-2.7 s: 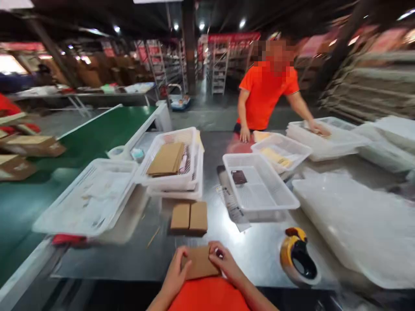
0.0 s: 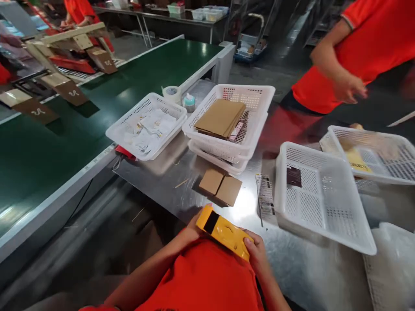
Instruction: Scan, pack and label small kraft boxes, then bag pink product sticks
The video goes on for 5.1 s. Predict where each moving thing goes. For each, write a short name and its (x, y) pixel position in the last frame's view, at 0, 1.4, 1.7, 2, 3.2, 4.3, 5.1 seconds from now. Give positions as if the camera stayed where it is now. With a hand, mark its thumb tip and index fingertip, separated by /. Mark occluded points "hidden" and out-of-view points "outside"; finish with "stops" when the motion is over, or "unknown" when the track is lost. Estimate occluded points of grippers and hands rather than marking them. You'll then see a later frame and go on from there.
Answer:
small kraft box: (202, 230) (202, 218) (200, 220) (201, 218) hidden (205, 219) (192, 210)
yellow tape dispenser: (225, 233) (227, 233) (230, 235) (229, 232) (226, 231) (244, 248) (242, 245)
left hand: (214, 226)/(214, 210) (194, 209)/(198, 212) (195, 212)/(197, 218) (198, 207)/(199, 214) unknown
right hand: (243, 238)/(239, 246) (241, 237)/(245, 250) (246, 236)/(250, 248) (243, 234)/(249, 247) (240, 230)/(248, 246) (254, 252)/(261, 265) (249, 246)/(257, 258)

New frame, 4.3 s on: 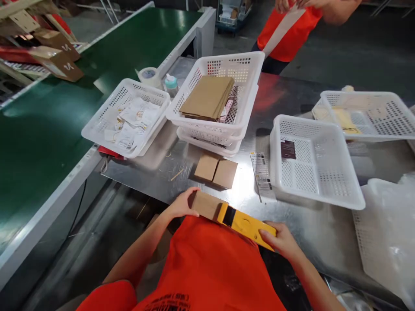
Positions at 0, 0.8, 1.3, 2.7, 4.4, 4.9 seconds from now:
small kraft box: (206, 206) (192, 199) (188, 196) (226, 207) hidden hidden
yellow tape dispenser: (247, 226) (241, 222) (223, 207) (259, 217) (308, 233) (308, 233)
left hand: (198, 216)/(200, 191) (200, 218)/(205, 193) (206, 214)/(209, 197) (245, 228)/(260, 213) unknown
right hand: (257, 228)/(265, 238) (251, 223)/(260, 233) (224, 202)/(232, 211) (286, 220)/(292, 232) (302, 158)/(306, 160) (292, 146)/(301, 151)

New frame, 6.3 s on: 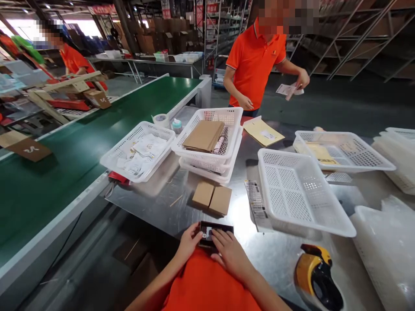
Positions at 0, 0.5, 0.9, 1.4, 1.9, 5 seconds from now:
small kraft box: (215, 235) (216, 236) (215, 239) (211, 239) (218, 241) (190, 232)
left hand: (203, 231)/(203, 224) (203, 232)/(202, 220) (203, 231)/(203, 221) (208, 239)/(205, 217) (210, 253)/(214, 236) (193, 214)/(199, 231)
right hand: (211, 254)/(209, 237) (209, 256)/(210, 240) (232, 237)/(227, 228) (220, 239)/(222, 230) unknown

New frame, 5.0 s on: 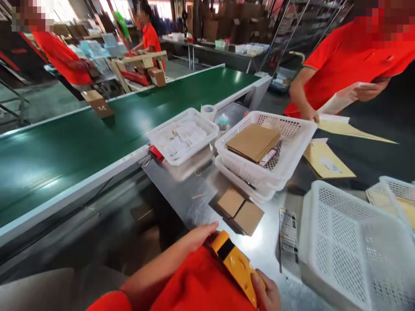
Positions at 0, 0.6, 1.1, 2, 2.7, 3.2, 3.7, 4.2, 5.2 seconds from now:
small kraft box: (211, 238) (215, 238) (214, 239) (213, 242) (224, 250) (228, 254) (229, 254) (214, 233) (210, 229)
yellow tape dispenser: hidden (243, 270) (244, 268) hidden (266, 302) outside (272, 308) (242, 271) (240, 264)
left hand: (221, 223)/(220, 241) (211, 230)/(214, 236) (211, 230)/(214, 234) (210, 263)/(216, 237) (220, 264)/(227, 237) (216, 263)/(226, 236) (217, 264)/(226, 236) (208, 252)/(226, 221) (221, 256)/(228, 238)

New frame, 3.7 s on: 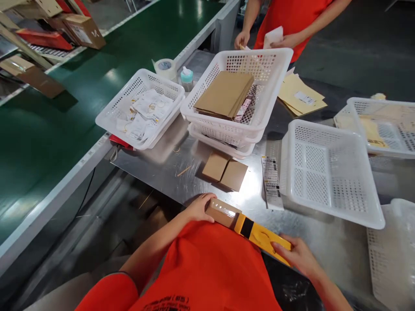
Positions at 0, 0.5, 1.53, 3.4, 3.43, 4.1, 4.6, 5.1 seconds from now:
small kraft box: (222, 213) (204, 200) (201, 198) (201, 162) (201, 161) (209, 183) stops
yellow tape dispenser: (263, 237) (237, 222) (238, 219) (369, 265) stops
small kraft box: (215, 167) (215, 167) (215, 167) (220, 168) (219, 169) (230, 193) (230, 193) hidden
small kraft box: (234, 175) (234, 175) (234, 175) (241, 175) (241, 176) (254, 207) stops
printed shipping label strip: (272, 181) (272, 181) (272, 181) (272, 181) (272, 181) (271, 183) (285, 193) (236, 194)
left hand: (212, 224)/(216, 199) (202, 217)/(213, 186) (215, 216)/(219, 199) unknown
right hand: (270, 242)/(280, 253) (242, 224)/(248, 232) (239, 215)/(244, 223) (229, 186)/(239, 171) (228, 187)/(238, 171) (278, 202)/(280, 201) (287, 206)/(283, 204) (246, 228)/(237, 220)

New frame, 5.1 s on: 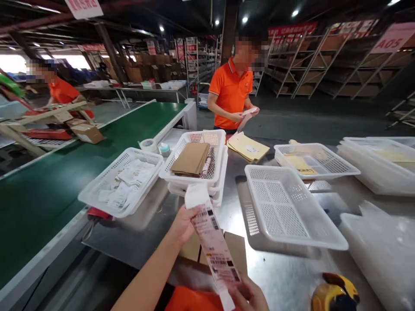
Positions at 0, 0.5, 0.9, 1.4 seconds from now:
printed shipping label strip: (212, 242) (185, 239) (192, 250) (202, 261)
left hand: (204, 206)/(204, 200) (172, 200)/(176, 195) (182, 232)/(189, 217) (183, 277)/(185, 277)

